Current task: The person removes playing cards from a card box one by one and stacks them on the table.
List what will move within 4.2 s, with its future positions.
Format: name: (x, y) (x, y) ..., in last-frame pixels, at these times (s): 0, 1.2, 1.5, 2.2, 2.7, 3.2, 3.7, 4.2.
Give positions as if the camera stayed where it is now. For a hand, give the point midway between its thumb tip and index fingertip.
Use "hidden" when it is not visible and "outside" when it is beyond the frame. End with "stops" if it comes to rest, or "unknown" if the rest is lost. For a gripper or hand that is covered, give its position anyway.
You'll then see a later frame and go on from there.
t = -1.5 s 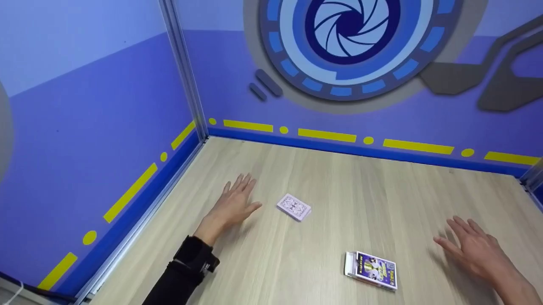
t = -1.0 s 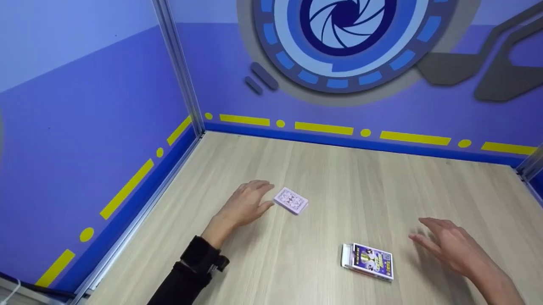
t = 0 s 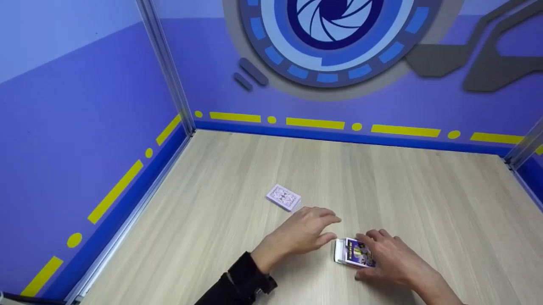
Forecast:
purple playing card box: (362, 254) (353, 227) (350, 213) (348, 194) stops
left hand: (340, 230) (342, 205) (338, 197) (332, 187) (332, 187) (332, 188) (324, 182) (327, 191)
right hand: (359, 258) (350, 231) (347, 216) (345, 196) stops

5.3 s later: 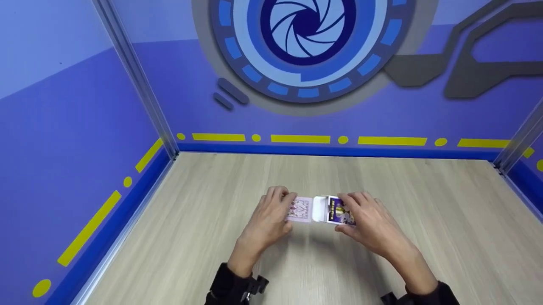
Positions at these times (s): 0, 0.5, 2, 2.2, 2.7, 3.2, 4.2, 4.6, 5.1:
purple playing card box: (344, 211) (348, 209) (345, 214) (346, 214) (345, 213) (343, 213) (336, 220) (335, 218) (343, 215)
pink-backed playing card: (296, 209) (272, 211) (276, 222) (277, 222) (270, 222) stops
left hand: (294, 210) (271, 213) (275, 222) (275, 221) (282, 200) (318, 208) (321, 216) (321, 215) (311, 209)

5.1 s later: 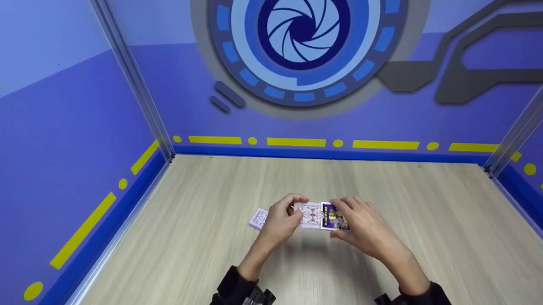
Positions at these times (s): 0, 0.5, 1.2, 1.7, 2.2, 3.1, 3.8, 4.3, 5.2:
purple playing card box: (338, 217) (337, 217) (336, 219) (346, 212) (349, 211) (345, 214) stops
pink-backed playing card: (309, 214) (307, 216) (306, 217) (285, 209) (269, 207) (273, 222) (274, 223) (273, 223) (262, 218)
left hand: (306, 210) (311, 220) (309, 219) (288, 210) (267, 209) (272, 223) (274, 224) (273, 223) (308, 206)
right hand: (333, 221) (333, 221) (331, 223) (342, 217) (346, 216) (343, 218) stops

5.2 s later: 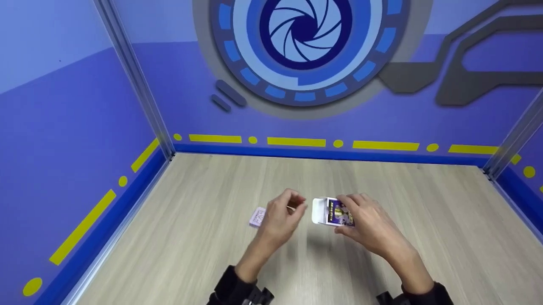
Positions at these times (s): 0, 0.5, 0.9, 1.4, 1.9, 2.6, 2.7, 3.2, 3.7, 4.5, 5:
purple playing card box: (342, 213) (331, 216) (329, 217) (327, 220) (328, 219) (337, 212) (337, 212) (336, 215) (340, 211) stops
pink-backed playing card: hidden hidden hidden hidden (310, 217) (306, 211) (306, 212) (304, 214) (293, 206) (272, 214) (272, 219)
left hand: (307, 205) (316, 212) (315, 214) (314, 217) (313, 216) (304, 209) (306, 211) (311, 217) (296, 208) (270, 212) (269, 219)
right hand: (339, 217) (329, 221) (326, 222) (325, 225) (326, 223) (334, 217) (334, 217) (333, 219) (338, 217) stops

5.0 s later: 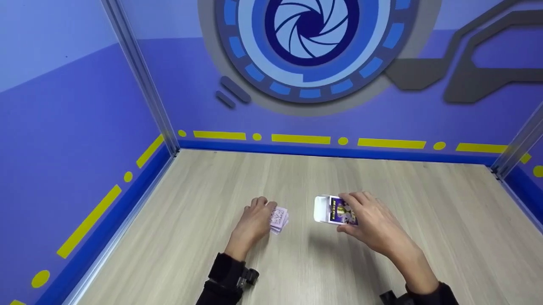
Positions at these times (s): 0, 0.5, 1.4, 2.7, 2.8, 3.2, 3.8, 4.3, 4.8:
purple playing card box: (344, 211) (344, 211) (344, 212) (334, 215) (334, 215) (332, 216) (335, 214) stops
left hand: (273, 216) (272, 220) (274, 218) (318, 212) (318, 213) (317, 213) (314, 208) (306, 199) (309, 217)

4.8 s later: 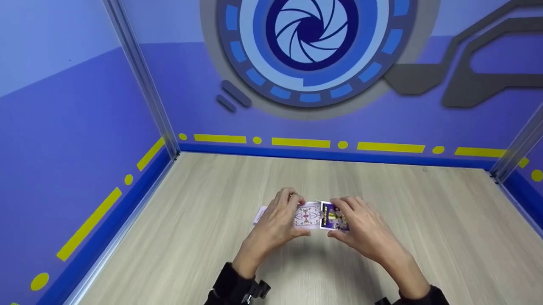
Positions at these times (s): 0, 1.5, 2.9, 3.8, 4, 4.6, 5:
pink-backed playing card: (305, 214) (273, 216) (275, 218) (268, 215) stops
left hand: (309, 220) (272, 216) (271, 219) (309, 204) (318, 209) stops

